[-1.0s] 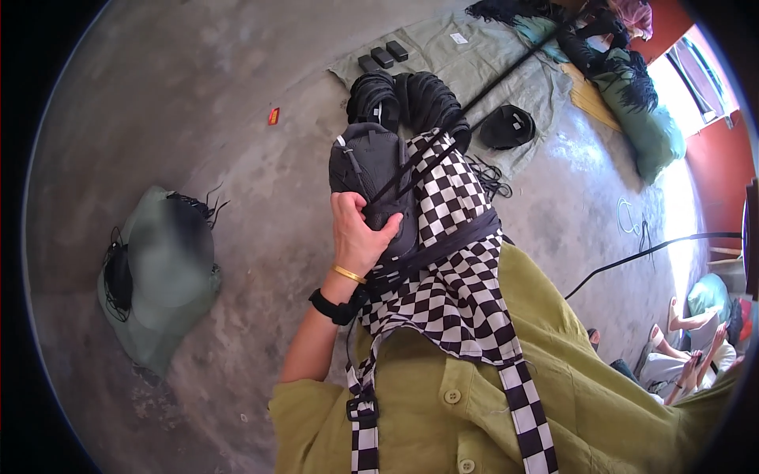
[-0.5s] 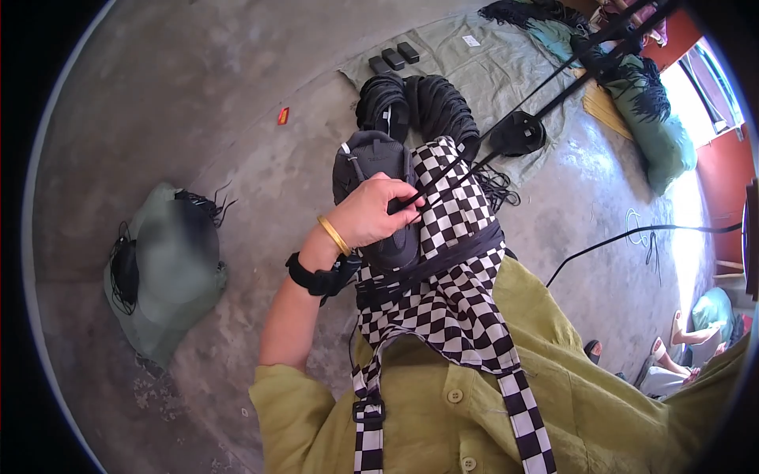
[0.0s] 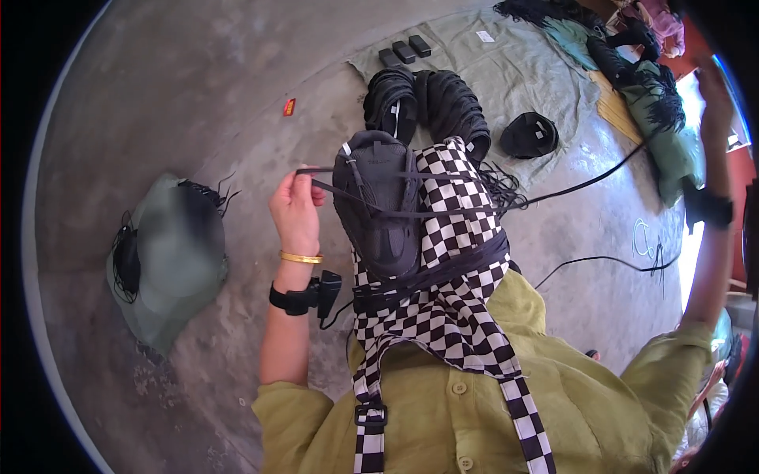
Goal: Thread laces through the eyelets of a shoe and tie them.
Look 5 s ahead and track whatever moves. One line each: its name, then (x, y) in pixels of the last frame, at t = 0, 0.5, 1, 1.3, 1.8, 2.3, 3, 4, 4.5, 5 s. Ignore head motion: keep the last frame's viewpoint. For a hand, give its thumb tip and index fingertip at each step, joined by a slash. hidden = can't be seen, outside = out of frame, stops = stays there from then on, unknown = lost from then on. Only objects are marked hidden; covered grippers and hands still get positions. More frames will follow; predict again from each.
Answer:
black shoelace: (374, 209) (350, 207) (331, 213) (328, 216) (329, 239) (325, 253) (337, 235) (366, 224) (371, 217) (362, 218)
left hand: (302, 169)/(316, 171) (253, 178)/(262, 183) (271, 202)/(273, 200) (238, 216)/(247, 214) (194, 273)/(198, 269) (139, 323)/(139, 315) (283, 235)/(289, 227) (357, 223)/(357, 221) (358, 229)/(358, 216) (350, 225)/(347, 208)

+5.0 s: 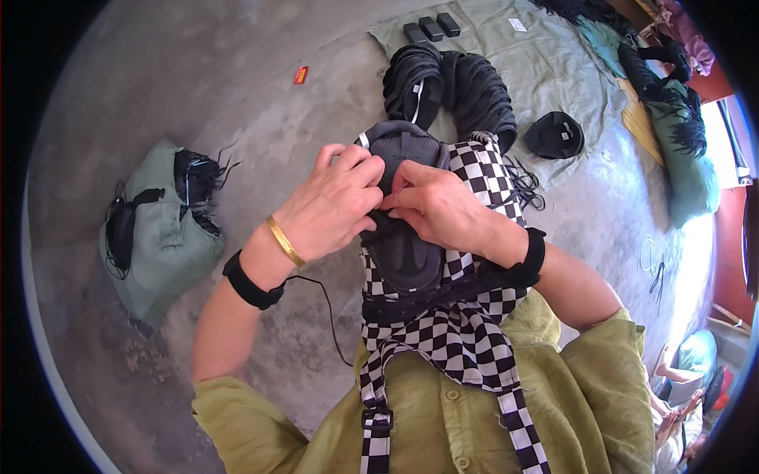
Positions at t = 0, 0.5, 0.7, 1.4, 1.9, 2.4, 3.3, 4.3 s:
black shoelace: (383, 218) (385, 226) (395, 206) (425, 199) (418, 176) (413, 190) (406, 214) (413, 223)
left hand: (368, 224)/(367, 206) (373, 233)/(369, 213) (373, 229)/(369, 207) (414, 188)/(407, 186) (429, 246)/(384, 186) (420, 240)/(401, 210) (373, 218)/(373, 200) (377, 229)/(376, 215)
right hand: (400, 214)/(391, 207) (401, 222)/(394, 215) (434, 167)/(430, 160) (429, 176)/(416, 155) (447, 118)/(431, 115) unknown

